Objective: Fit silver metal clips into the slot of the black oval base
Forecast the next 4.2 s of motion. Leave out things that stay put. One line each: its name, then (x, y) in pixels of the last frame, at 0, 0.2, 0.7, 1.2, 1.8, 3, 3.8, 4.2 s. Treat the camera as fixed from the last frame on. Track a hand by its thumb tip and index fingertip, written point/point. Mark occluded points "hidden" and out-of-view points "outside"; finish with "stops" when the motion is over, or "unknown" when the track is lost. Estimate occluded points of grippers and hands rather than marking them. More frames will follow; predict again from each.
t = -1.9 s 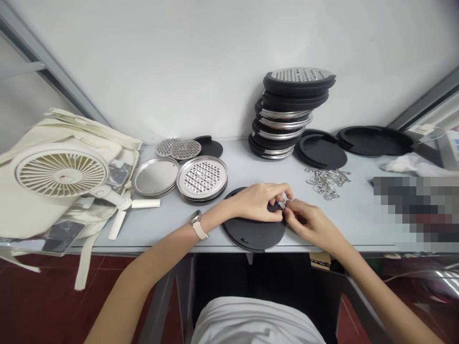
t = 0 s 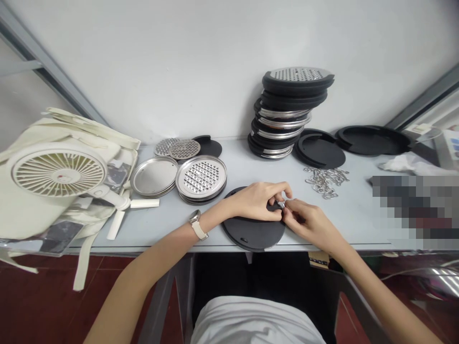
left hand: (280, 213)/(293, 202) (279, 213)/(292, 201) (280, 212)/(291, 202) (278, 213)/(291, 201) (281, 213)/(292, 206) (280, 216)/(283, 210) stops

